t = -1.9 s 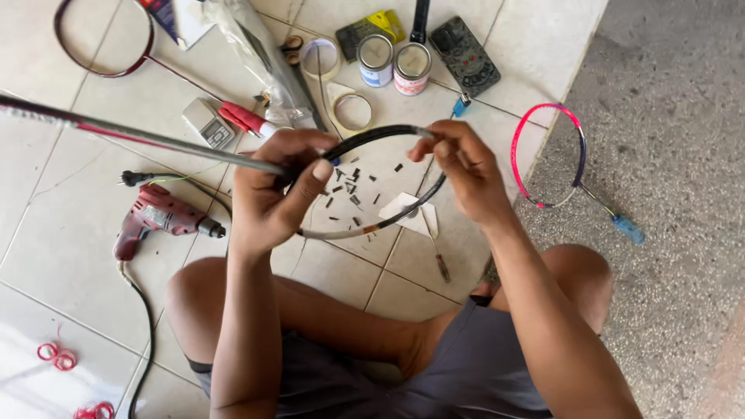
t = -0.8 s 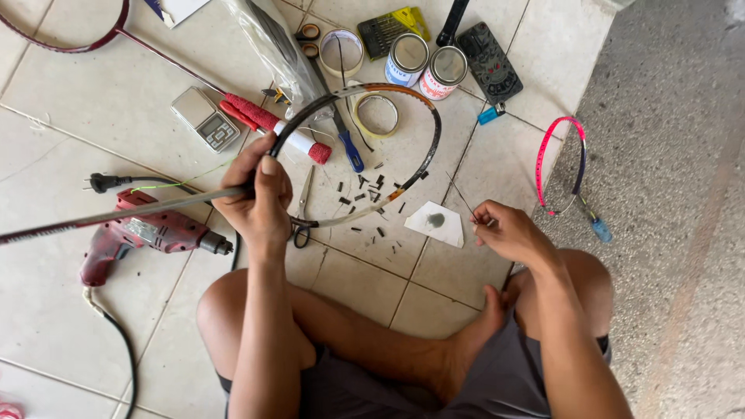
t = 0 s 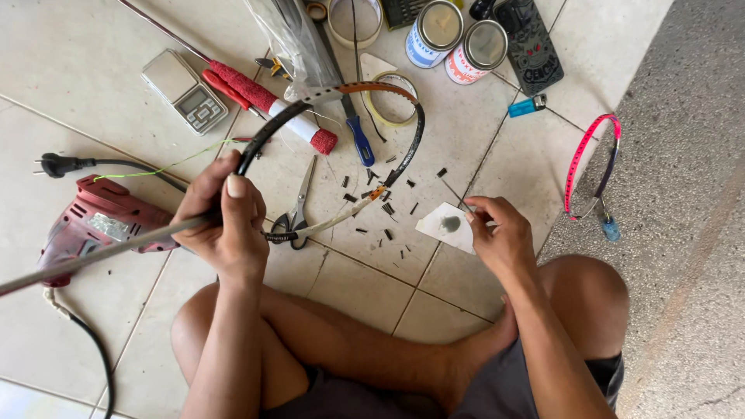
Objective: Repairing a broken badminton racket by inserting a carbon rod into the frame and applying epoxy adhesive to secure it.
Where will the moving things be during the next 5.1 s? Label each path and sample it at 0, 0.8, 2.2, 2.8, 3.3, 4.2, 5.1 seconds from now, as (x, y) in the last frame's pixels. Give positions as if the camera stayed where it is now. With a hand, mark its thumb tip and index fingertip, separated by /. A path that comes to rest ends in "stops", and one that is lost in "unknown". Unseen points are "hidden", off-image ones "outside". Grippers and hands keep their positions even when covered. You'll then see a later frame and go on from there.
black, orange and white badminton racket: (216, 218) (249, 244) (222, 250) (189, 202) (195, 201) (190, 213) (313, 231)
thin metal awl with clear handle: (469, 208) (472, 202) (485, 222) (536, 232) (531, 232) (562, 236) (489, 205)
small black carbon piece: (441, 172) (441, 172) (441, 177) (521, 185) (517, 186) (535, 196) (444, 167)
left hand: (238, 179)/(234, 158) (281, 220)/(273, 199) (242, 227)/(235, 199) (181, 166)/(179, 153) (191, 164)/(191, 166) (176, 179)/(183, 154) (348, 199)/(351, 184)
right hand: (472, 214)/(469, 201) (474, 208)/(469, 198) (480, 219)/(482, 216) (536, 232)/(544, 231) (536, 233)/(543, 232) (565, 237)/(574, 232) (495, 205)/(485, 199)

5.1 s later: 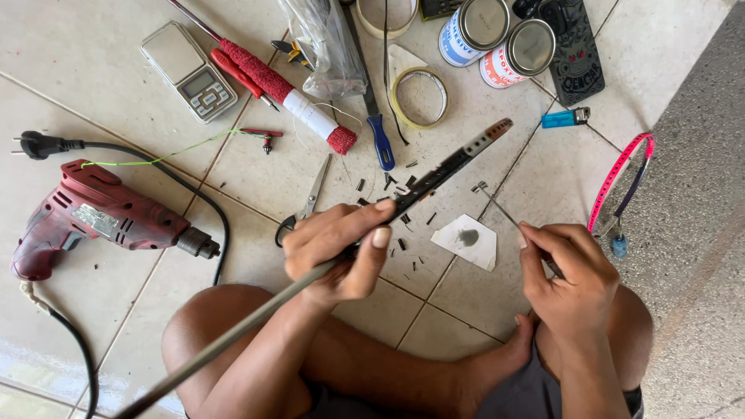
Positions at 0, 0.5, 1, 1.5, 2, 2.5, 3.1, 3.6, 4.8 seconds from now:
black, orange and white badminton racket: (338, 261) (371, 263) (375, 254) (374, 253) (381, 248) (379, 249) (377, 249) (377, 249) (393, 259)
thin metal awl with clear handle: (520, 229) (528, 212) (505, 206) (508, 188) (495, 194) (496, 198) (496, 197) (497, 197) (504, 255)
small black carbon piece: (480, 186) (495, 169) (482, 161) (487, 146) (472, 155) (469, 154) (468, 154) (469, 153) hidden
left hand: (381, 226)/(385, 208) (421, 235)/(438, 219) (419, 229)/(437, 213) (417, 231)/(433, 217) (421, 229)/(438, 213) (421, 229)/(439, 214) (420, 229)/(437, 213) (419, 227)/(437, 211) (438, 237)/(457, 224)
right hand: (532, 233)/(522, 226) (540, 216)/(531, 210) (509, 210)/(504, 202) (513, 192)/(509, 186) (502, 198)/(495, 193) (503, 199)/(495, 196) (501, 197)/(494, 196) (500, 193)/(492, 190) (507, 265)/(505, 251)

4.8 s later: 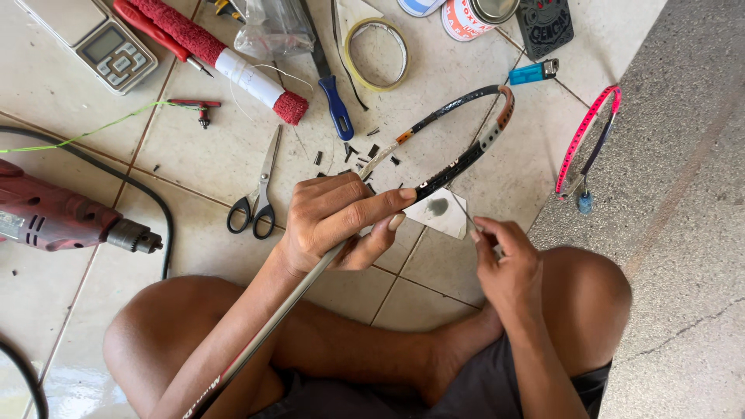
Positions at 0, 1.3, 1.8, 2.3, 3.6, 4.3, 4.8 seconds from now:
black, orange and white badminton racket: (346, 242) (340, 247) (359, 269) (369, 274) (373, 275) stops
thin metal awl with clear handle: (473, 222) (457, 238) (479, 151) (460, 153) stops
left hand: (396, 213)/(415, 196) (393, 219)/(415, 203) (411, 243)/(434, 232) (419, 252)/(441, 250) (423, 251)/(444, 251) stops
right hand: (476, 232)/(474, 219) (464, 247)/(458, 239) (483, 158)/(478, 143) (468, 162)/(461, 149) (465, 159)/(457, 146) (458, 158)/(452, 143) (464, 161)/(456, 147)

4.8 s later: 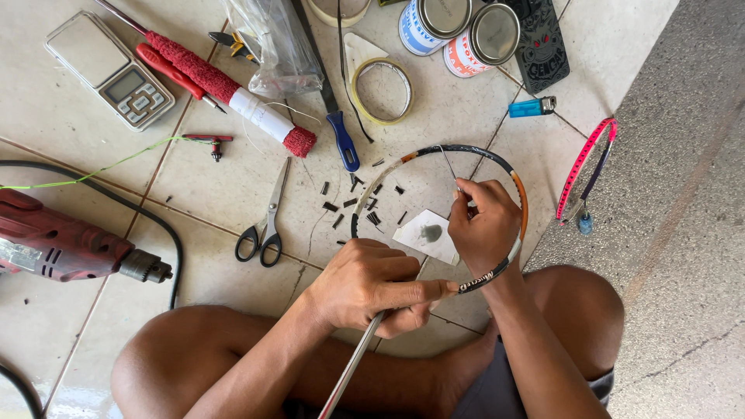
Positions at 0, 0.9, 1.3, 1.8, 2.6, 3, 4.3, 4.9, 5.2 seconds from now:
black, orange and white badminton racket: (381, 314) (353, 258) (338, 244) (329, 237) (342, 248) (340, 249) (374, 297) (377, 305) (377, 304)
left hand: (430, 295)/(451, 293) (402, 248)/(419, 233) (388, 225)/(402, 206) (386, 223)/(401, 204) (389, 229)/(407, 208) (388, 231)/(405, 210) (426, 284)/(443, 278) (427, 289)/(447, 288) (427, 290)/(445, 288)
right hand: (465, 193)/(458, 179) (472, 185)/(466, 174) (474, 185)/(468, 185) (470, 176)/(467, 169) (463, 181)/(457, 170) (459, 180)/(457, 169) (452, 185)/(446, 171) stops

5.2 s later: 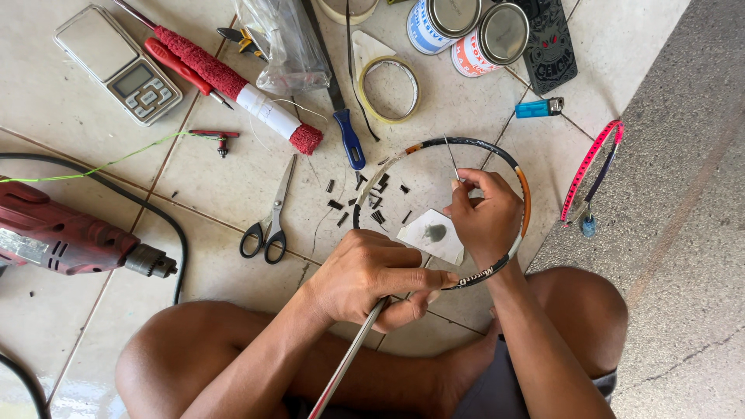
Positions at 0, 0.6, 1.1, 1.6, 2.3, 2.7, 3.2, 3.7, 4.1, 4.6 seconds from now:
black, orange and white badminton racket: (384, 301) (383, 300) (380, 297) (381, 295) (381, 300) (363, 272) (313, 215) (305, 202) (291, 194) (286, 185)
thin metal awl with clear handle: (459, 180) (459, 182) (448, 202) (444, 184) (443, 179) (443, 186) (474, 166) (465, 165) stops
left hand: (434, 288)/(453, 287) (433, 288)/(451, 289) (429, 286)/(444, 288) (431, 286)/(446, 286) (430, 288)/(447, 286) (418, 261)/(435, 256) (374, 199)/(391, 183) (350, 177)/(362, 158) (332, 163)/(341, 144) (318, 154)/(328, 133)
right hand: (458, 184)/(457, 172) (464, 187)/(459, 175) (446, 203)/(451, 186) (449, 170)/(445, 162) (449, 166)/(445, 161) (441, 193)/(451, 169) (476, 168)/(469, 159) (471, 167)/(462, 159) stops

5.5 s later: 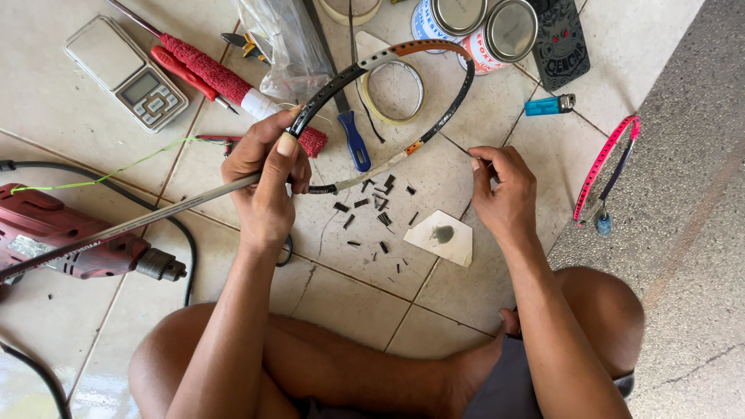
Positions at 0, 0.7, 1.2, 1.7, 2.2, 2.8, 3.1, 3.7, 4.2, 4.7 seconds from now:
black, orange and white badminton racket: (265, 177) (270, 183) (316, 216) (336, 245) (360, 273) (375, 292) (372, 283) (331, 240) (299, 205) (270, 180)
thin metal awl with clear handle: (474, 157) (481, 155) (475, 164) (467, 168) (459, 171) (461, 171) (462, 170) (473, 164) (467, 167) (479, 156)
left hand: (290, 140)/(298, 115) (303, 146)/(309, 120) (364, 190)/(375, 163) (385, 221)/(406, 195) (411, 261)/(437, 241) (426, 277)/(456, 265) (421, 271)/(451, 256) (380, 218)/(406, 190) (342, 179)/(362, 150) (303, 145)/(318, 118)
right hand: (479, 158)/(471, 150) (487, 156)/(479, 147) (481, 166)/(474, 156) (475, 170)/(466, 160) (463, 173)/(457, 164) (469, 176)/(461, 166) (471, 172)/(465, 162) (483, 171)/(474, 162) (473, 170)/(468, 161) (484, 160)/(479, 153)

